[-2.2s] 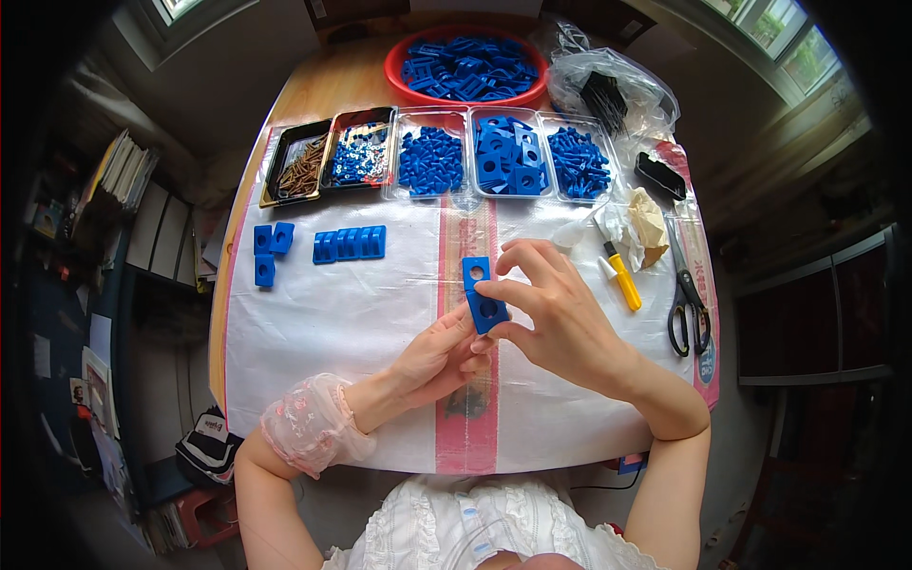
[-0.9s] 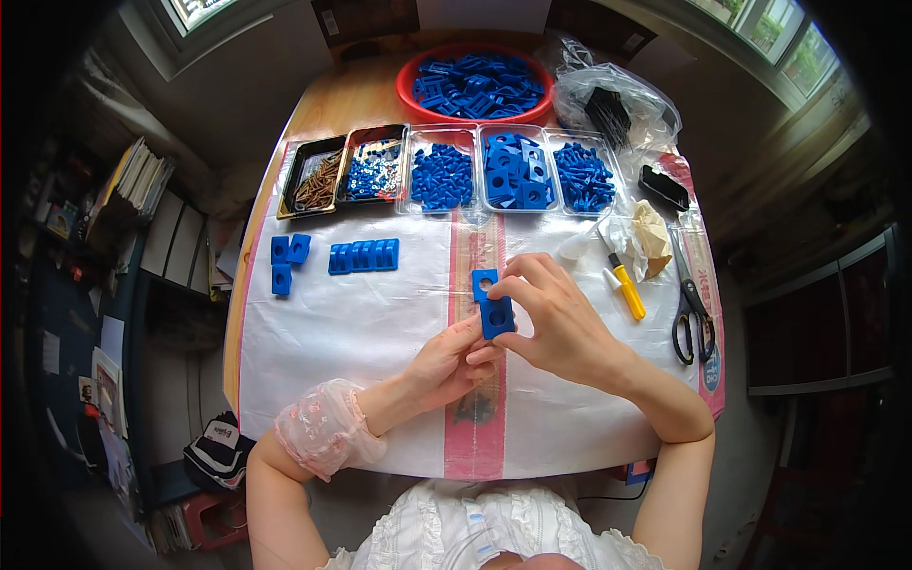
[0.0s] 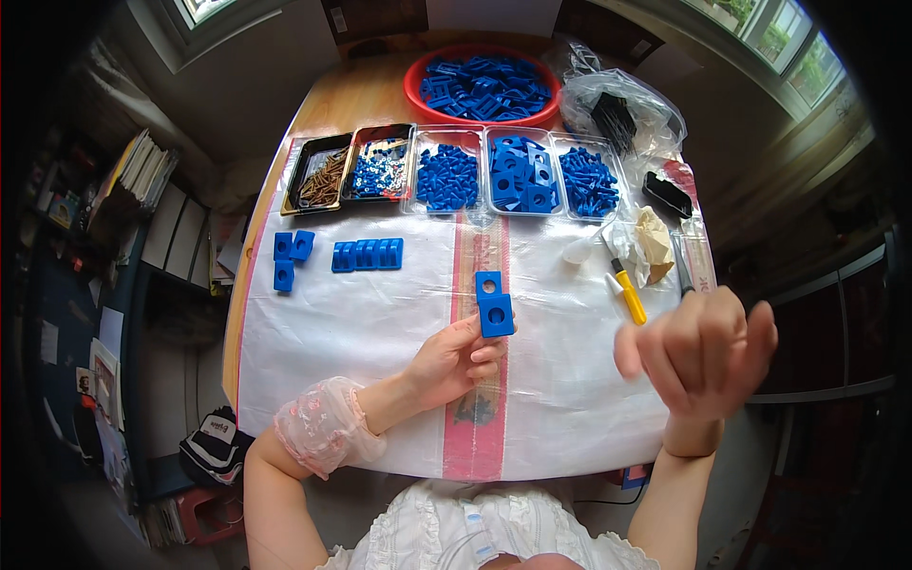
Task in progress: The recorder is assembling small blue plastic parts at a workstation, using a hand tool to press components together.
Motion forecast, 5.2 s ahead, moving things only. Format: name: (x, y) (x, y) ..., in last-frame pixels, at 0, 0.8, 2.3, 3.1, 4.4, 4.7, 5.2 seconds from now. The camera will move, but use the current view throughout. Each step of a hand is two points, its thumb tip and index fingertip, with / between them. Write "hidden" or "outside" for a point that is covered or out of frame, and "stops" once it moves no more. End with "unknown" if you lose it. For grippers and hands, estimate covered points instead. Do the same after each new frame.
blue square plastic part with round hole: (496, 315) (507, 318) (511, 319) (522, 340) stops
left hand: (484, 315)/(509, 316) (491, 318)/(518, 320) (492, 313)/(521, 320) (506, 329)/(523, 323) stops
right hand: (757, 313)/(715, 379) (773, 567)/(730, 515) (546, 315)/(536, 303) (535, 332)/(525, 325) stops

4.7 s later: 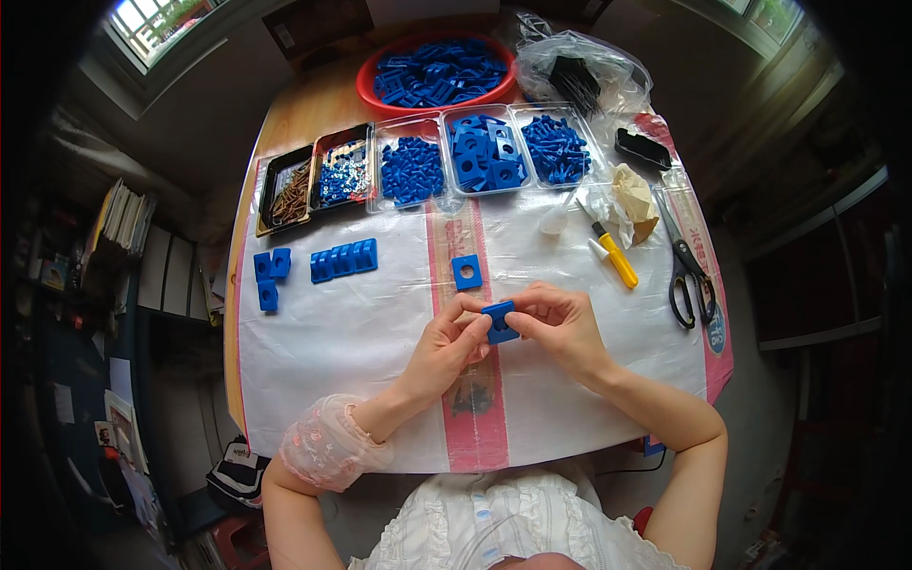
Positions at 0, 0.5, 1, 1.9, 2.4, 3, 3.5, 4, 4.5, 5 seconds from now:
right hand: (512, 319)/(503, 307) (512, 318)/(505, 307) (513, 319)/(508, 311) (515, 312)/(513, 312) (521, 307)/(512, 309) (516, 312)/(508, 307) (508, 329)/(505, 308) (507, 334)/(512, 318) (505, 336)/(509, 323) (502, 337)/(511, 326)

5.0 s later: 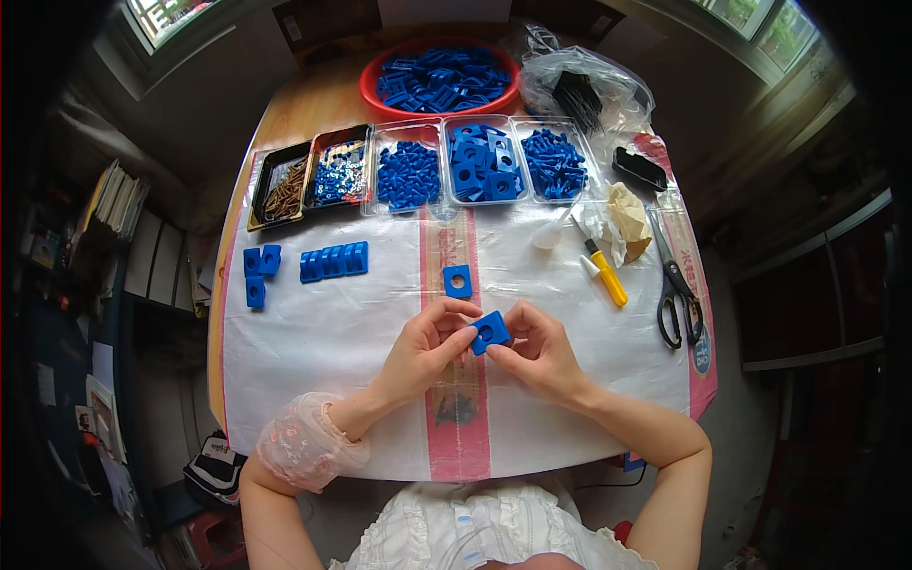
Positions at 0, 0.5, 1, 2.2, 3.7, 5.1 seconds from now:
left hand: (474, 331)/(481, 315) (473, 332)/(479, 323) (474, 332)/(480, 323) (479, 339)/(480, 323) (483, 346)/(489, 337) (483, 359)/(484, 335)

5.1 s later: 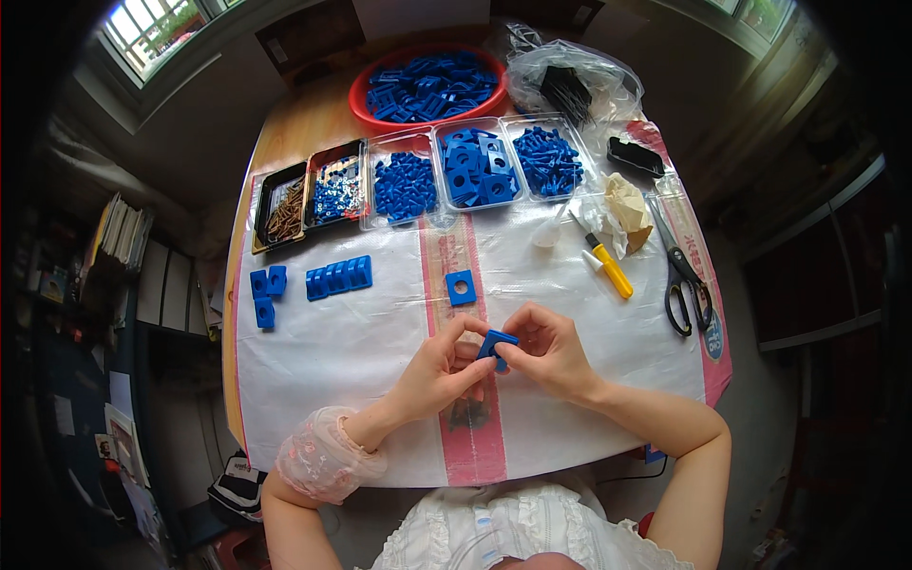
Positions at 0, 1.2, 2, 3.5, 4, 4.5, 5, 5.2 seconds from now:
blue square plastic part with round hole: (497, 348) (494, 345) (486, 333) (494, 350) stops
left hand: (491, 362)/(490, 339) (489, 359)/(485, 335) (482, 345)/(480, 321) (491, 364)/(492, 336) stops

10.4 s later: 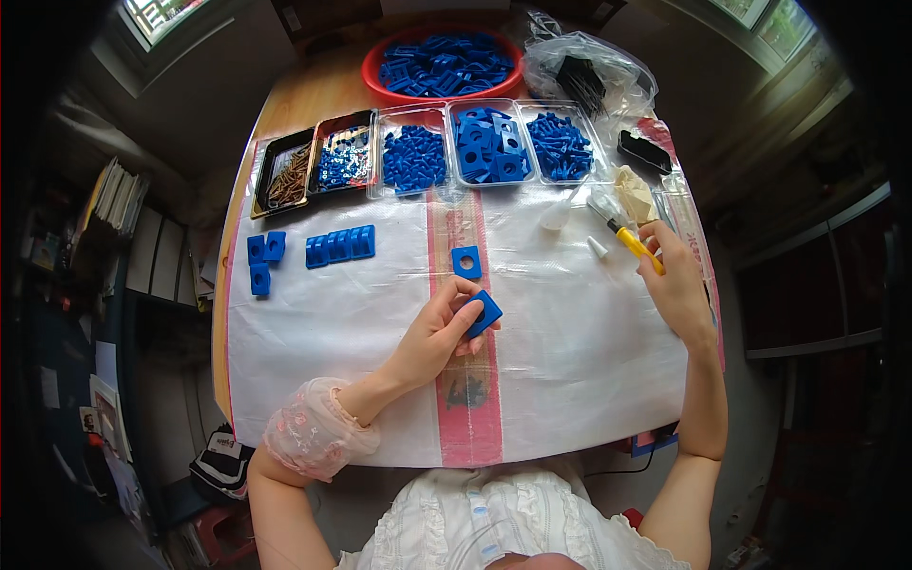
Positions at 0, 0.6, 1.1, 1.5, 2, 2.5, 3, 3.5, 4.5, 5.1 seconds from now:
blue square plastic part with round hole: (482, 313) (482, 313) (485, 317) (484, 324) (484, 327) (486, 334) (482, 323) stops
yellow-handled screwdriver: (634, 245) (596, 279) (601, 255) (594, 292) (573, 304) (572, 302) (572, 312) (584, 294) (574, 300) (572, 301)
left hand: (477, 303)/(483, 302) (478, 304)/(484, 303) (483, 307)/(488, 307) (487, 318)/(500, 312) stops
right hand: (643, 256)/(644, 239) (609, 281)/(610, 261) (546, 271)/(550, 281) (530, 295)/(536, 298) (514, 310)/(520, 310) (513, 306)/(520, 307) (523, 288)/(532, 282) (523, 303)/(529, 298) (513, 311)/(522, 308) (513, 314)/(522, 312)

